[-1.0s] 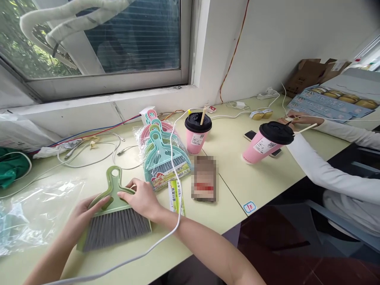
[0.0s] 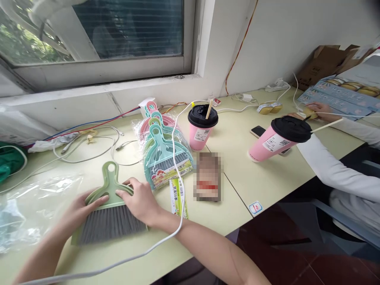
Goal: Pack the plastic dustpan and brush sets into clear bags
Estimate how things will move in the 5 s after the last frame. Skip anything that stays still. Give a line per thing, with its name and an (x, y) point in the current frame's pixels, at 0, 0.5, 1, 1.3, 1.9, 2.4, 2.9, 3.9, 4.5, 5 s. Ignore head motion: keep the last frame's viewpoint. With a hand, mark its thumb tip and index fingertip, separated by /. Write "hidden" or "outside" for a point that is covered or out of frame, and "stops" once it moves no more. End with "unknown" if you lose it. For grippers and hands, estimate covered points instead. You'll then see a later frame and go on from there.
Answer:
green plastic dustpan: (109, 211) (93, 215) (101, 207) (81, 194) (81, 202) (66, 219) (75, 219) (91, 219) (90, 218) (72, 225)
green hand brush with grey bristles: (112, 207) (105, 199) (112, 189) (95, 179) (94, 184) (87, 190) (98, 185) (105, 194) (103, 195) (93, 190)
colorful paper label card: (178, 197) (176, 183) (153, 227) (107, 182) (122, 172) (119, 170) (132, 162) (133, 170) (129, 173) (125, 170)
clear plastic bag: (39, 207) (39, 207) (39, 207) (39, 207) (39, 207) (39, 207) (39, 207) (41, 206) (32, 189) (4, 182)
left hand: (112, 199)/(111, 195) (101, 201)/(104, 202) (98, 186)/(102, 187) (78, 185)/(84, 185) (84, 189)/(82, 183) (99, 200)/(81, 180) (80, 205)/(73, 182) (49, 219)/(63, 196) (54, 207)/(63, 203) (62, 215)/(42, 211)
right hand: (116, 193)/(120, 186) (145, 249)/(142, 225) outside (80, 243)/(68, 237) (104, 207)/(91, 196) (111, 195)/(105, 180) (112, 190)/(122, 177) (117, 192)/(123, 186) (116, 194)/(120, 188) (104, 202)/(114, 188)

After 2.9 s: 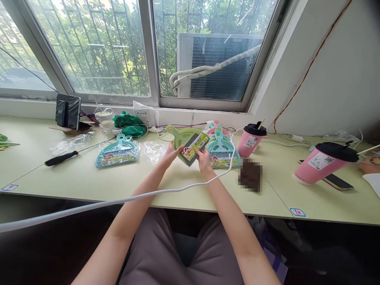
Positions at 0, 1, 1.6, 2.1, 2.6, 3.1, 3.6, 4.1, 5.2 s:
green plastic dustpan: (188, 143) (184, 153) (182, 154) (187, 145) (189, 141) (189, 143) (183, 146) (189, 143) (182, 146)
green hand brush with grey bristles: (188, 142) (184, 153) (182, 153) (187, 143) (189, 140) (189, 141) (183, 145) (189, 141) (183, 144)
colorful paper label card: (195, 147) (191, 155) (189, 156) (191, 150) (194, 147) (194, 148) (190, 150) (194, 147) (190, 149)
clear plastic bag: (153, 150) (152, 149) (161, 136) (170, 124) (166, 117) (161, 115) (171, 119) (169, 120) (166, 131)
left hand: (183, 144)/(178, 138) (155, 155)/(161, 149) (165, 147)/(167, 148) (175, 146)/(173, 139) (171, 140)/(165, 134) (164, 140)/(161, 135) (168, 142)/(168, 134) (181, 148)/(174, 132) (178, 148)/(178, 146)
right hand: (194, 147)/(196, 146) (189, 154)/(193, 153) (188, 155)/(191, 154) (189, 150)/(193, 148) (193, 149)/(196, 144) (194, 149)/(197, 145) (189, 150)/(192, 148) (194, 148)/(196, 145) (189, 150)/(192, 146)

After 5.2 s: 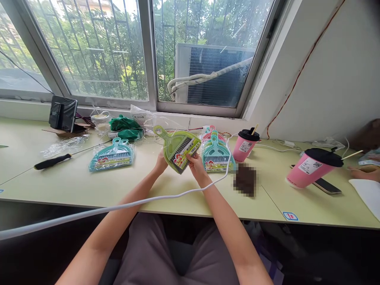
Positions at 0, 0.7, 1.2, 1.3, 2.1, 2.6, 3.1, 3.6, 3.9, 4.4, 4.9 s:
green plastic dustpan: (179, 150) (175, 153) (174, 155) (173, 155) (190, 149) (177, 170) stops
green hand brush with grey bristles: (179, 148) (176, 152) (174, 153) (173, 153) (190, 147) (176, 168) stops
colorful paper label card: (186, 154) (183, 157) (182, 157) (181, 157) (196, 153) (184, 165) (186, 171) (186, 173) (186, 173) (186, 173) (187, 169)
clear plastic bag: (163, 135) hidden hidden hidden (160, 124) (135, 127) (163, 133) (179, 139) (178, 145) (172, 147) (160, 149)
right hand: (186, 154)/(188, 150) (183, 158)/(183, 153) (181, 157)/(182, 154) (180, 158)/(181, 155) (194, 154)/(198, 153) (181, 166)/(186, 158) (182, 167)/(185, 163) (189, 157)/(185, 154) (187, 159)/(183, 160) (182, 162)/(175, 162) (186, 161)/(189, 164)

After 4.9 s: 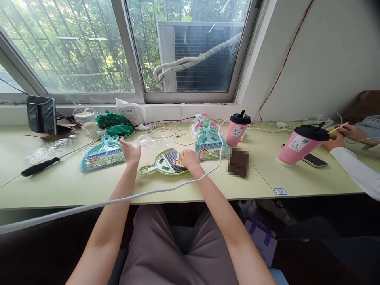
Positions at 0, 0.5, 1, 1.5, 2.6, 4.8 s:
green plastic dustpan: (169, 163) (171, 163) (171, 161) (181, 141) (172, 152) (176, 161)
green hand brush with grey bristles: (168, 161) (170, 163) (170, 160) (182, 140) (172, 151) (175, 159)
colorful paper label card: (180, 160) (179, 163) (178, 161) (190, 144) (180, 152) (183, 159)
clear plastic bag: (151, 142) (150, 144) (150, 144) (149, 143) (150, 141) (129, 134)
left hand: (141, 143)/(127, 135) (173, 176)/(176, 160) (172, 178)/(177, 164) (150, 150)/(154, 151) (146, 148)/(151, 140) (132, 133)/(131, 132)
right hand: (179, 152)/(183, 155) (179, 159)/(176, 155) (173, 159)/(175, 159) (186, 143)/(190, 143) (176, 152)/(178, 151) (180, 160)/(184, 145)

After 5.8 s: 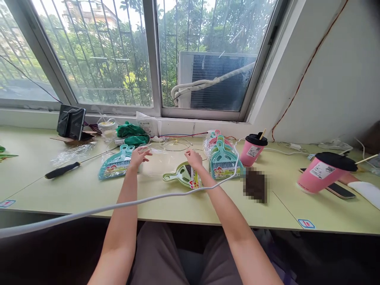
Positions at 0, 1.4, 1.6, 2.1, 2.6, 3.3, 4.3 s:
green plastic dustpan: (187, 176) (193, 183) (192, 182) (187, 176) (184, 172) (180, 159) (183, 164)
green hand brush with grey bristles: (186, 174) (192, 182) (192, 181) (188, 173) (185, 172) (180, 158) (183, 163)
colorful paper label card: (195, 178) (195, 178) (201, 188) (190, 184) (205, 177) (187, 162) (192, 162)
clear plastic bag: (163, 152) (155, 163) stops
left hand: (152, 148)/(147, 147) (183, 175)/(185, 169) (182, 173)/(183, 167) (176, 167)/(171, 161) (172, 163)/(167, 159) (170, 155)/(159, 151) (172, 157)/(163, 153)
right hand: (186, 154)/(186, 154) (204, 209)/(197, 201) (210, 203)/(199, 196) (199, 192)/(190, 189) (211, 180)/(204, 179) (189, 158)/(193, 159) (191, 159)/(199, 155)

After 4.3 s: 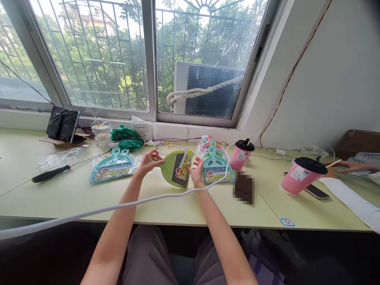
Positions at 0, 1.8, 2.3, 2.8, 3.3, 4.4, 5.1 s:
green plastic dustpan: (177, 168) (184, 167) (185, 168) (191, 164) (191, 167) (190, 164) (192, 158)
green hand brush with grey bristles: (177, 167) (183, 165) (185, 166) (191, 162) (190, 166) (189, 163) (191, 157)
colorful paper label card: (185, 166) (191, 166) (192, 169) (198, 165) (197, 168) (194, 167) (197, 163)
clear plastic bag: (144, 161) (144, 161) (144, 161) (153, 168) (158, 168) (175, 151) (171, 142)
left hand: (166, 162)/(157, 158) (191, 187)/(194, 170) (191, 188)/(195, 174) (168, 172)/(169, 169) (164, 171)/(169, 170) (168, 168)/(181, 160) (176, 160)/(154, 148)
right hand: (184, 163)/(192, 159) (192, 163)/(193, 169) (191, 167)/(193, 167) (196, 164)/(199, 165) (195, 166)/(197, 168) (192, 166)/(194, 166) (196, 162)/(197, 160)

